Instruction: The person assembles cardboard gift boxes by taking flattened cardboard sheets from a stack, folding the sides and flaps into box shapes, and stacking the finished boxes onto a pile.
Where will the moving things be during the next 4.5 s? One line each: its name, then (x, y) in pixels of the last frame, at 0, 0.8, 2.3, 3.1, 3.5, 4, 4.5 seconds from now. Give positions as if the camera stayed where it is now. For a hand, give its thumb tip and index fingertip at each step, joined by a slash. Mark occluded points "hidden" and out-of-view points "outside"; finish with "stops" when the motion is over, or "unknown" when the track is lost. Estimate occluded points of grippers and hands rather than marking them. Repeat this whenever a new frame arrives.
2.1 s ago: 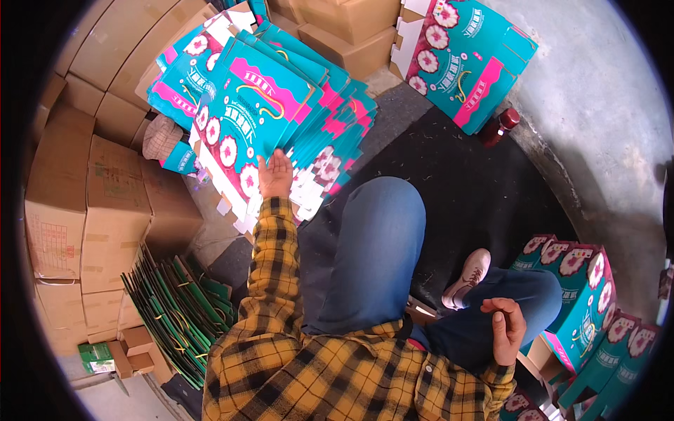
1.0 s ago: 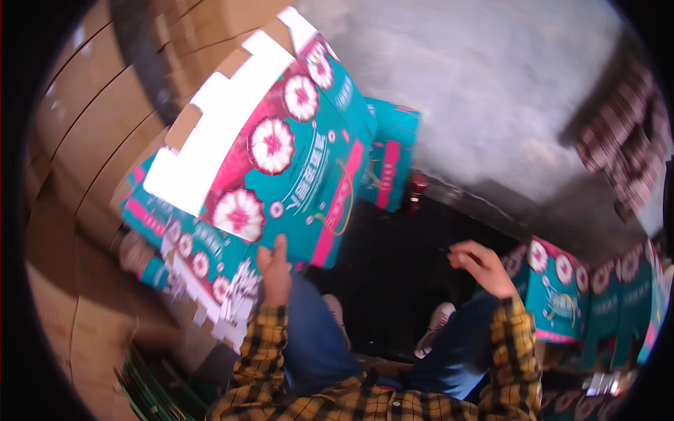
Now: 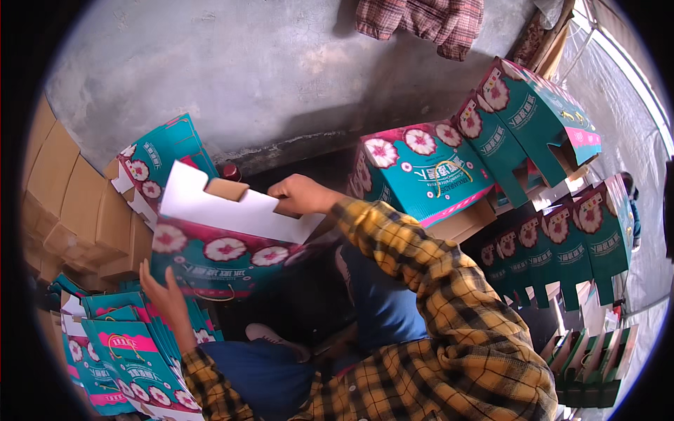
teal and pink cardboard gift box: (234, 234) (255, 230) (275, 254) (252, 261) (245, 262) (248, 262) (253, 275)
left hand: (174, 266)/(154, 255) (225, 288)/(206, 264) (292, 330)/(276, 301) (260, 316)/(254, 308) (257, 300)/(234, 288) (271, 301)/(251, 288) (209, 315)/(220, 306)
right hand: (279, 206)/(277, 204) (276, 162)/(278, 168) (274, 181)/(260, 176) (276, 203)/(294, 204) (270, 240)/(251, 227) (289, 245)/(269, 234) (268, 175)/(278, 196)

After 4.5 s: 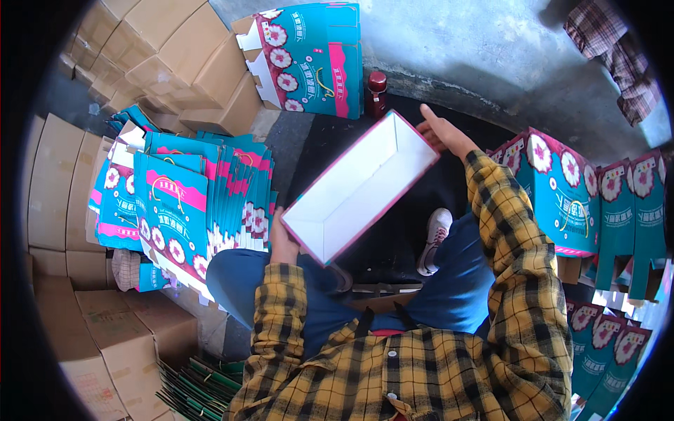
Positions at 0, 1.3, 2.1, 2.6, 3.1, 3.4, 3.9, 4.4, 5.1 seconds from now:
teal and pink cardboard gift box: (360, 187) (383, 177) (385, 172) (385, 176) (386, 183) (385, 188) (385, 188) (374, 184) (384, 160)
left hand: (288, 200)/(304, 198) (325, 199)/(325, 196) (319, 175)/(316, 169) (324, 188)/(318, 172) (328, 200)/(327, 190) (323, 191)/(322, 188) (343, 209)/(330, 195) (341, 203)/(332, 195) (327, 183)/(334, 185)
right hand: (432, 106)/(426, 129) (433, 155)/(444, 154) (433, 116)/(437, 133) (431, 122)/(434, 133) (431, 154)/(434, 130) (428, 168)/(421, 139) (432, 149)/(447, 135) (429, 191)/(433, 173) (428, 137)/(447, 126)

